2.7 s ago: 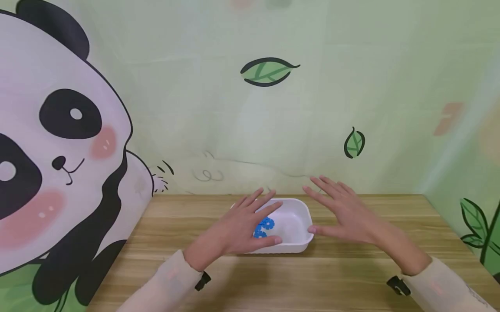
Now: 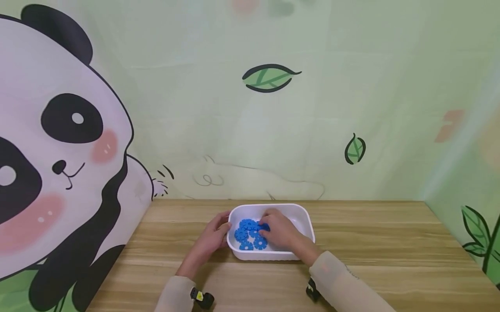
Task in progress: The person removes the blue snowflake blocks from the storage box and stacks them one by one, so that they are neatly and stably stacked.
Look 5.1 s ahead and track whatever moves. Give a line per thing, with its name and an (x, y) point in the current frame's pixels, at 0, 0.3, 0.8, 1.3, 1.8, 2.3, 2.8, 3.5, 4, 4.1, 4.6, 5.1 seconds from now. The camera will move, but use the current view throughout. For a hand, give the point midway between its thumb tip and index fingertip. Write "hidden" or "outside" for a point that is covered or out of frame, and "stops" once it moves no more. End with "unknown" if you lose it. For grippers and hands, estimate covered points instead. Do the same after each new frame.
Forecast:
blue snowflake block: (265, 228) (265, 228) (264, 228) (265, 224) (286, 217) (317, 211) (328, 223) (328, 227) stops
right hand: (256, 223) (256, 224) (255, 223) (257, 218) (278, 214) (307, 208) (317, 218) (316, 223) (317, 223) (317, 223) (314, 219) (276, 213)

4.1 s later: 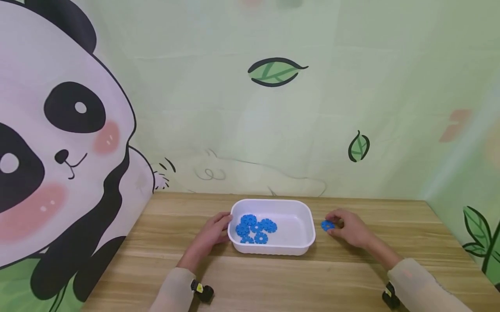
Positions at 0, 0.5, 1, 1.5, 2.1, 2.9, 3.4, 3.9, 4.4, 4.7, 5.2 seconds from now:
blue snowflake block: (266, 224) (266, 224) (266, 224) (266, 224) (267, 224) (267, 224) (267, 224) (267, 224) (268, 221) (272, 222) (299, 213)
right hand: (317, 220) (315, 216) (278, 209) (260, 215) (260, 219) (260, 220) (261, 219) (261, 218) (261, 215) (265, 216) (291, 209)

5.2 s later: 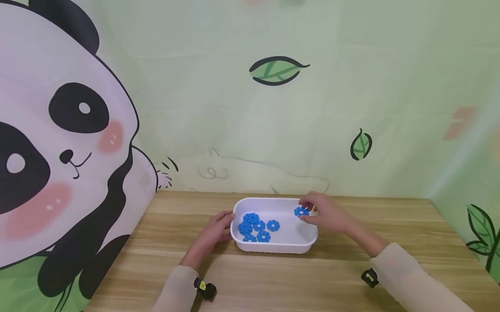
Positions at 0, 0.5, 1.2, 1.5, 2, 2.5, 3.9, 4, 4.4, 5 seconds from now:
blue snowflake block: (302, 211) (333, 208) (331, 222) stops
right hand: (293, 208) (322, 204) (320, 216) (320, 217) (319, 218) (319, 218) (267, 218) stops

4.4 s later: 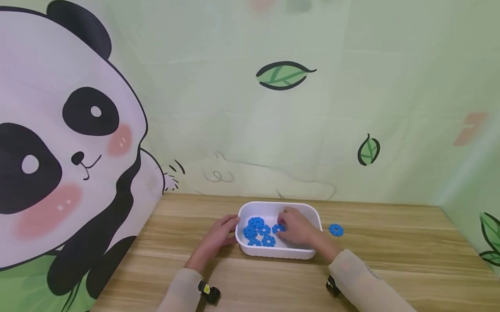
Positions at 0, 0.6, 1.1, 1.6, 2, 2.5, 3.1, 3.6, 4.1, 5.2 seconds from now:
blue snowflake block: (278, 229) (279, 227) (278, 229) (279, 229) (278, 229) (277, 225) (308, 204) (331, 212) (337, 226) (337, 229)
right hand: (272, 224) (273, 223) (273, 225) (272, 224) (272, 225) (271, 219) (300, 202) (320, 208) (327, 221) (326, 224)

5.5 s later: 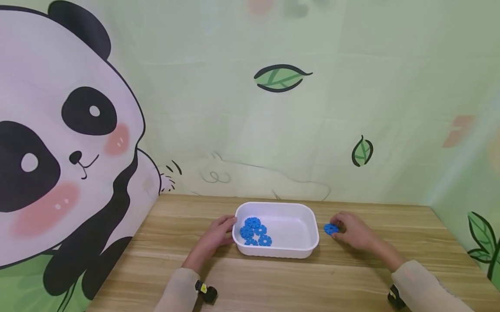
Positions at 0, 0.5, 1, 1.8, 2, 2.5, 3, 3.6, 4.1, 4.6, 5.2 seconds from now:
right hand: (321, 224) (320, 224) (320, 215) (261, 221) (258, 226) stops

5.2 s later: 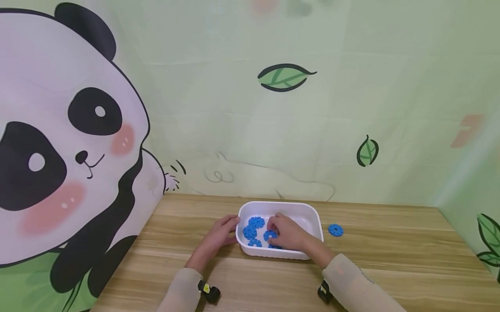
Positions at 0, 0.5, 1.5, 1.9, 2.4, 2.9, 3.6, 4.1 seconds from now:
blue snowflake block: (270, 236) (270, 236) (273, 234) (273, 234) (272, 234) (272, 235) (274, 229) (289, 218)
right hand: (263, 230) (263, 230) (263, 230) (263, 230) (262, 230) (262, 230) (264, 224) (278, 215)

